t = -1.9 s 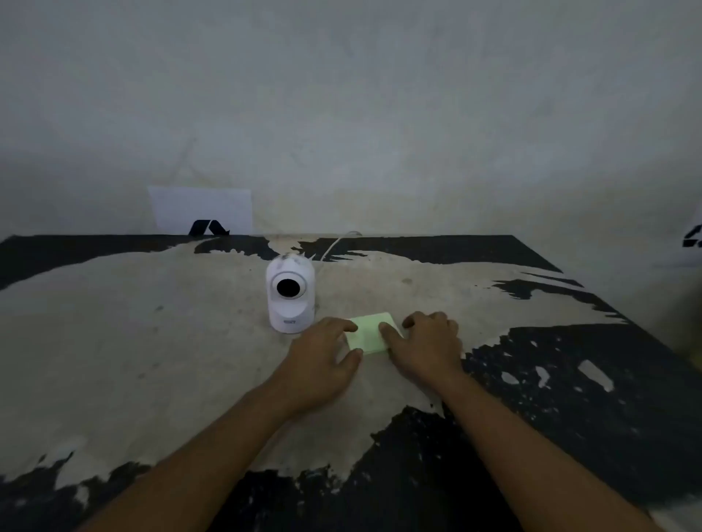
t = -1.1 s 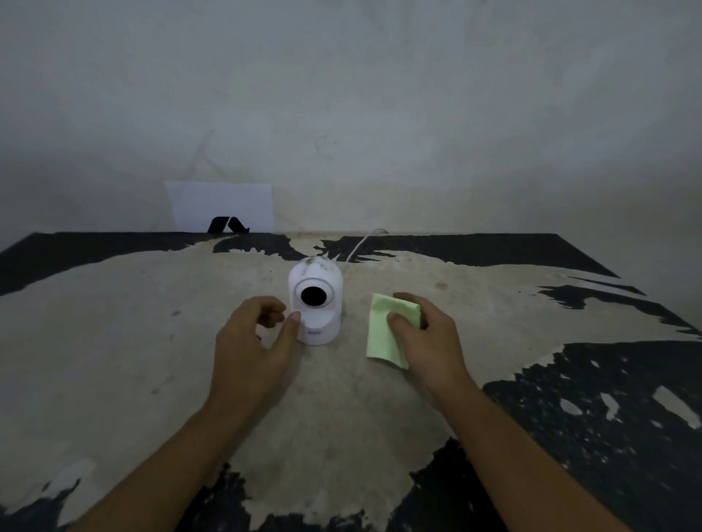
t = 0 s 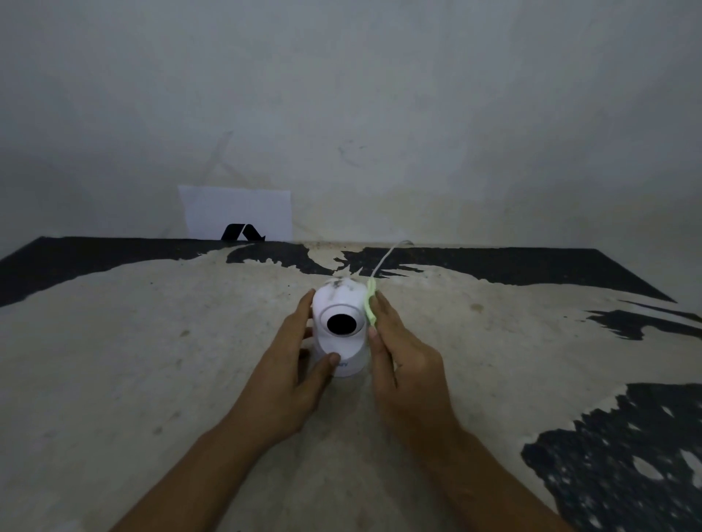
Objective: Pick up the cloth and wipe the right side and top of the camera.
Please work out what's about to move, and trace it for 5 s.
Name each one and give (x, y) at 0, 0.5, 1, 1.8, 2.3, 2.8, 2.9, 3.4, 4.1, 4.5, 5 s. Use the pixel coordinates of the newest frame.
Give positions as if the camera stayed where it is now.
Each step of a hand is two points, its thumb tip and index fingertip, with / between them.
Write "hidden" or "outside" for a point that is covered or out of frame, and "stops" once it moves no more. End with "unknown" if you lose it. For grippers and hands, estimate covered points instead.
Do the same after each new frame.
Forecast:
light green cloth: (372, 304) (370, 307) (372, 358) (373, 331) (370, 323) (369, 338) (369, 329) (374, 336) (355, 304) (352, 306) (347, 298)
right hand: (367, 335)/(374, 298) (378, 331)/(380, 295) (377, 341)/(369, 325) (372, 342)/(370, 306) (367, 370)/(369, 324) (365, 361)/(363, 326) (363, 359)/(362, 327) (373, 343)/(360, 327) (359, 345)/(361, 311) (350, 350)/(343, 311) (363, 334)/(358, 302)

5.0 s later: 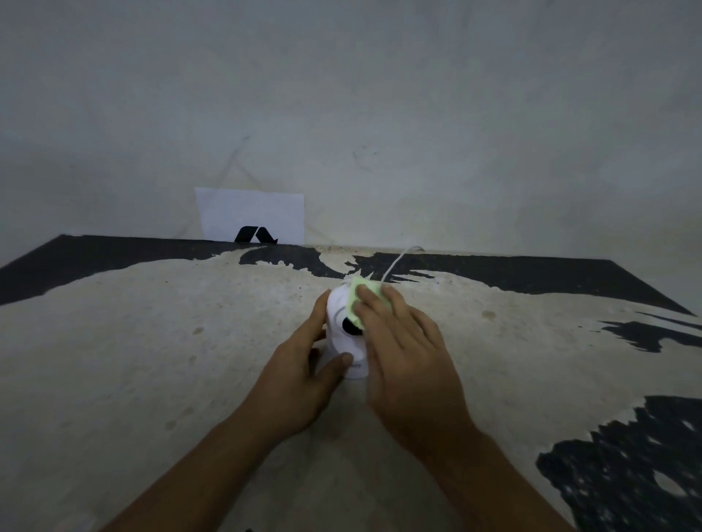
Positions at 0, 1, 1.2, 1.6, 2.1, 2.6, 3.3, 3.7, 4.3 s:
light green cloth: (362, 298) (393, 311) (379, 287) (364, 289) (378, 288) (388, 322) (385, 310) (382, 300) (392, 309)
right hand: (378, 335)/(372, 304) (398, 316)/(386, 286) (393, 302)/(377, 287) (385, 307)/(371, 280) (391, 310)/(378, 281) (390, 325)/(381, 301) (385, 329)/(386, 292) (384, 327)/(388, 287) (388, 326)/(379, 304)

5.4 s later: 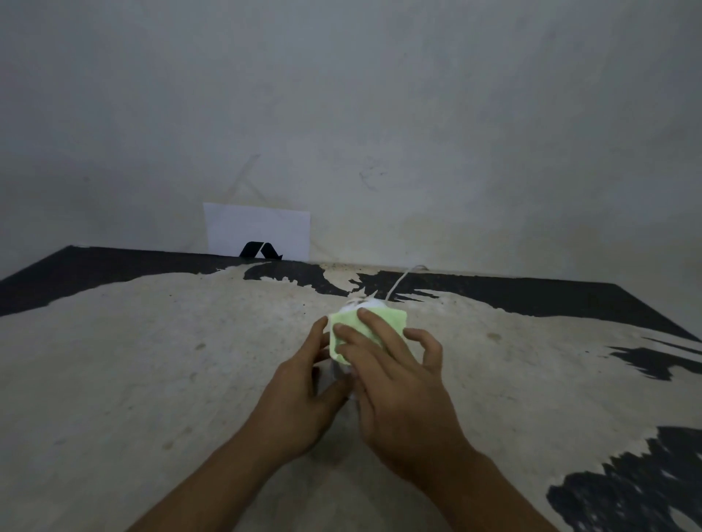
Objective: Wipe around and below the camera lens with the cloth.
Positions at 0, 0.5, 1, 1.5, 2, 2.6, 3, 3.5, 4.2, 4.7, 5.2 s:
light green cloth: (367, 329) (402, 350) (395, 353) (392, 335) (390, 333) (385, 325) (382, 333) (398, 340) (390, 343) (372, 383) (393, 390)
left hand: (363, 372)/(344, 312) (367, 373)/(352, 322) (368, 375)/(355, 320) (366, 373)/(351, 318) (366, 372)/(354, 320) (368, 375)/(356, 327) (369, 375)/(362, 329) (366, 375)/(357, 326) (364, 376)/(355, 326) (366, 378)/(363, 331) (363, 377)/(355, 325)
right hand: (355, 378)/(339, 349) (410, 333)/(395, 344) (402, 335)/(394, 352) (400, 337)/(394, 306) (395, 335)/(390, 319) (391, 344)/(389, 314) (389, 357)/(377, 327) (403, 355)/(388, 331) (392, 361)/(388, 347) (369, 387)/(364, 374) (383, 381)/(380, 376)

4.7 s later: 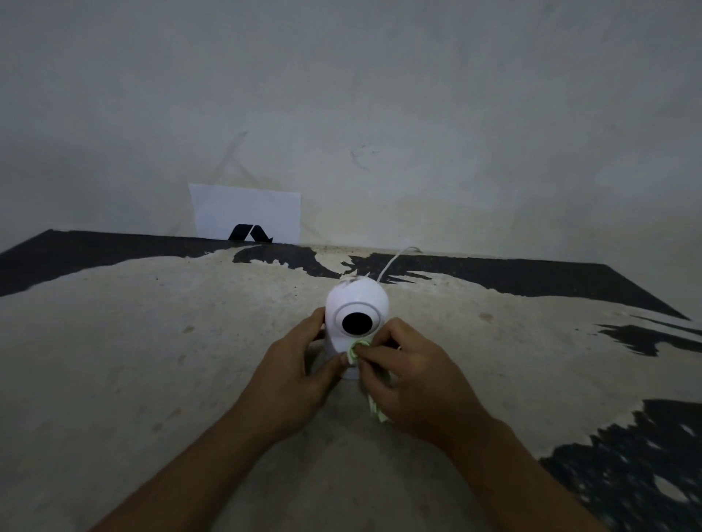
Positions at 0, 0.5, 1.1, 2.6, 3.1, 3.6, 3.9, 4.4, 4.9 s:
light green cloth: (364, 362) (385, 368) (371, 390) (382, 296) (363, 297) (373, 280) (374, 277) (398, 307) (394, 298)
left hand: (358, 357)/(354, 309) (355, 356)/(346, 304) (356, 356)/(348, 308) (355, 347)/(330, 292) (356, 347)/(337, 295) (356, 348)/(335, 295) (356, 348)/(337, 298) (357, 349)/(339, 301) (357, 347)/(337, 295)
right hand: (361, 366)/(356, 353) (375, 359)/(372, 355) (364, 372)/(359, 364) (374, 294)/(367, 277) (372, 306)/(364, 290) (381, 278)/(366, 277) (378, 276)/(369, 293) (387, 280)/(372, 277) (391, 289)/(371, 284)

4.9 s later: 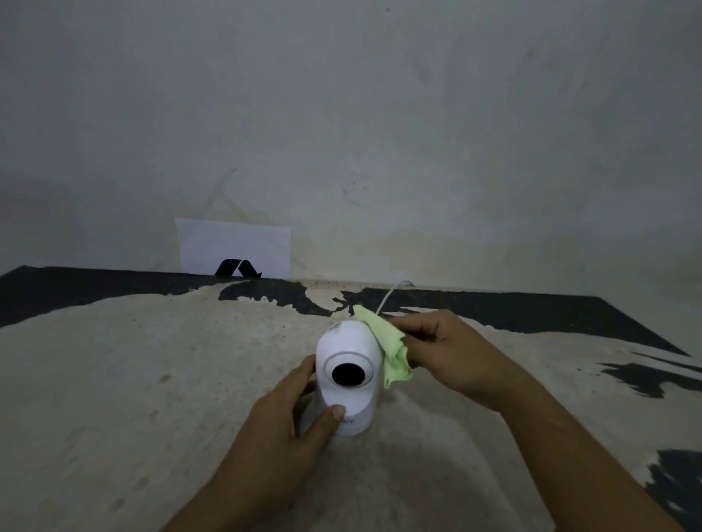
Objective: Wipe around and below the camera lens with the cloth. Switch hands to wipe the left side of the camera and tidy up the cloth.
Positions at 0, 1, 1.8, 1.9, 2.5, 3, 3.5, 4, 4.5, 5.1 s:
light green cloth: (388, 344) (366, 344) (310, 360) (324, 368) (373, 349) (377, 376) (385, 412) (389, 372) (320, 384) (326, 352)
left hand: (349, 401)/(328, 343) (350, 403)/(329, 347) (357, 397)/(312, 342) (353, 399)/(291, 331) (352, 402)/(288, 329) (352, 406)/(294, 330) (354, 407)/(298, 333) (349, 403)/(325, 345) (318, 388)/(322, 363) (334, 383)/(329, 341)
right hand: (386, 334)/(363, 329) (366, 329)/(351, 310) (317, 378)/(295, 344) (327, 368)/(306, 347) (376, 340)/(364, 314) (384, 369)/(369, 357) (384, 389)/(377, 412) (396, 359)/(378, 358) (380, 385)/(363, 361) (363, 391)/(382, 328)

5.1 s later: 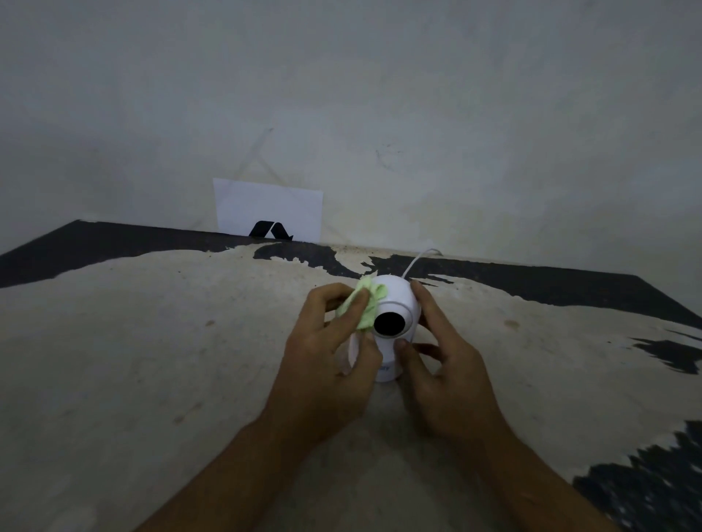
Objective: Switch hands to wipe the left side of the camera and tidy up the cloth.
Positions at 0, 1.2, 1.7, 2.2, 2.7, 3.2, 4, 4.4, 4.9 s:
light green cloth: (364, 302) (345, 327) (372, 280) (379, 273) (354, 295) (359, 316) (375, 353) (365, 350) (351, 330)
left hand: (372, 329)/(366, 293) (346, 315)/(351, 296) (367, 270)/(375, 265) (350, 215)/(404, 264) (327, 253)/(386, 276) (344, 358)/(328, 316) (394, 379)/(383, 331) (356, 322)/(394, 330) (349, 333)/(342, 299)
right hand: (396, 341)/(417, 284) (400, 339)/(410, 284) (399, 337)/(412, 282) (400, 336)/(409, 278) (395, 338)/(408, 280) (389, 332)/(409, 278) (392, 334)/(404, 282) stops

